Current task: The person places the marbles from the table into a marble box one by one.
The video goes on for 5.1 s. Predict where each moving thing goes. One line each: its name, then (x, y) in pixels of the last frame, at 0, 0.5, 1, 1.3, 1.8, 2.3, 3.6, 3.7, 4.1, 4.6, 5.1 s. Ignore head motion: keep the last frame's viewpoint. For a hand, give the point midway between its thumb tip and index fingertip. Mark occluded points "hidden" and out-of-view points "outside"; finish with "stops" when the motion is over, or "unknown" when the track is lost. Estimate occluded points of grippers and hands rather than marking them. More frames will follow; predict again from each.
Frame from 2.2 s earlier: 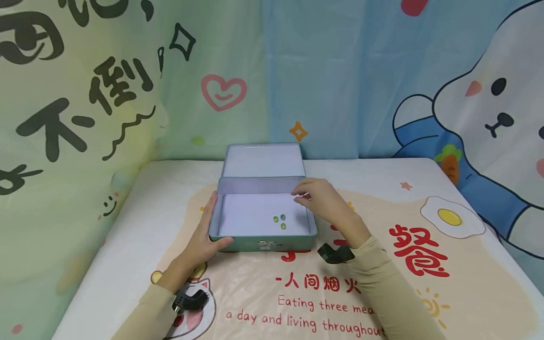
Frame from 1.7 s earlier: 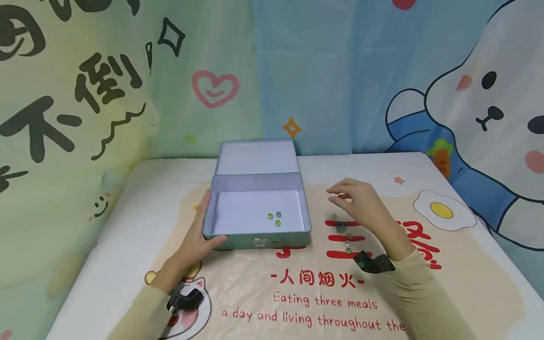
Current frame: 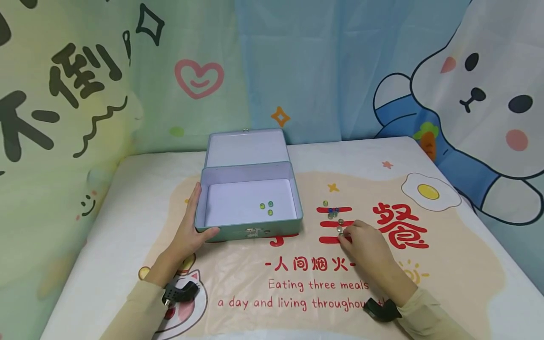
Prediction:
clear glass marble with green swirl: (341, 235) (354, 232) (351, 222) (349, 216) (347, 207) hidden hidden hidden hidden (320, 176) (307, 170)
right hand: (346, 237) (356, 232) (359, 221) (356, 218) (349, 206) (342, 199) (333, 192) (332, 191) (328, 182) (324, 176) (311, 169)

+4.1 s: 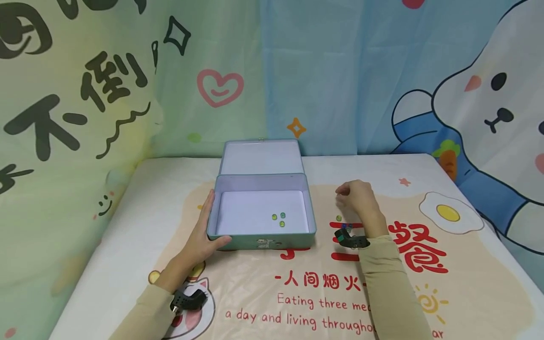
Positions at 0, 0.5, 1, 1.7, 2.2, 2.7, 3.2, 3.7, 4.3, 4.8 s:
clear glass marble with green swirl: hidden (334, 189) (322, 182) (288, 199) (275, 218) hidden hidden hidden (277, 225) (277, 225)
right hand: (342, 195) (338, 189) (326, 181) (292, 200) (281, 217) (280, 222) (281, 223) (280, 222) (279, 205) (313, 194)

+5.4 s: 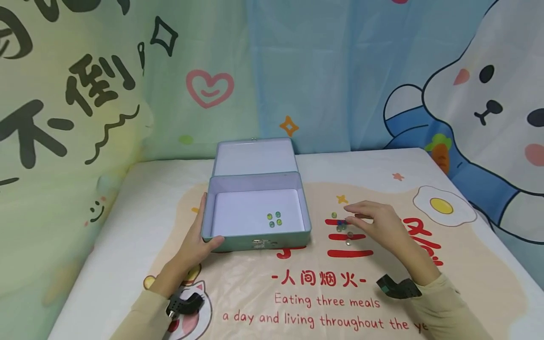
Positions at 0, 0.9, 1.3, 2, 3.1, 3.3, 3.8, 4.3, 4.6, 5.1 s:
clear greenish glass marble: (350, 235) (349, 232) (348, 232) (349, 232) (348, 227) (348, 224) (353, 209) (345, 200) (338, 195) (323, 191)
right hand: (350, 213) (352, 233) (352, 234) (351, 233) (351, 227) (350, 223) (356, 208) (348, 198) (342, 193) (328, 191)

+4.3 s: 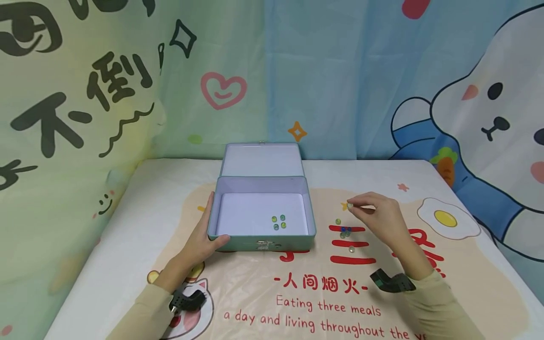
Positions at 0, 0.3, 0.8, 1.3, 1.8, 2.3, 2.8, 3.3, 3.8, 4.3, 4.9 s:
clear greenish glass marble: (350, 206) (343, 200) (329, 196) (317, 193) (307, 186) (296, 183) (288, 186) (274, 198) (274, 211) (277, 215) (277, 217)
right hand: (353, 204) (347, 199) (333, 196) (321, 192) (311, 187) (301, 183) (292, 187) (280, 199) (281, 211) (282, 215) (282, 216)

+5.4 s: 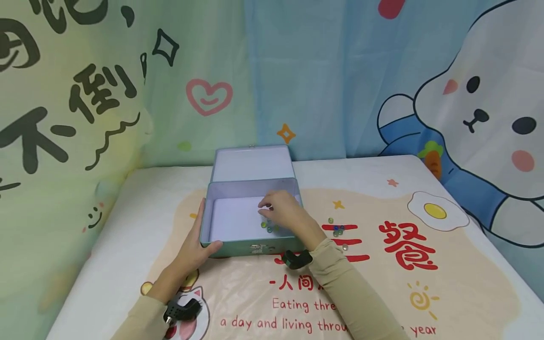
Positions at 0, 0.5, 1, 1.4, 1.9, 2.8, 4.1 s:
right hand: (267, 209) (274, 192) (318, 178) (337, 182) (335, 202) (333, 218) (329, 219)

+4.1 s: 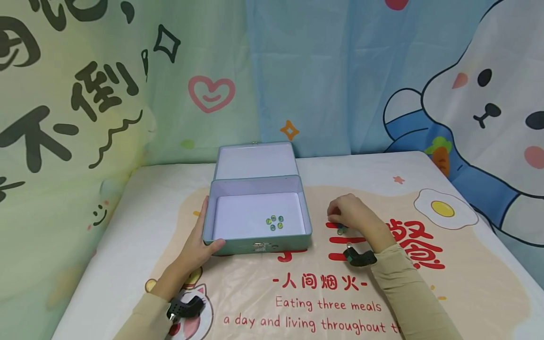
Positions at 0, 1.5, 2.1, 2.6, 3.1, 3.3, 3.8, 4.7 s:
yellow-green glass marble: (331, 216) (322, 216) (319, 206) (312, 200) (303, 200) (298, 201) (281, 193) (277, 212)
right hand: (333, 218) (327, 216) (323, 206) (317, 200) (308, 201) (302, 202) (285, 194) (282, 212)

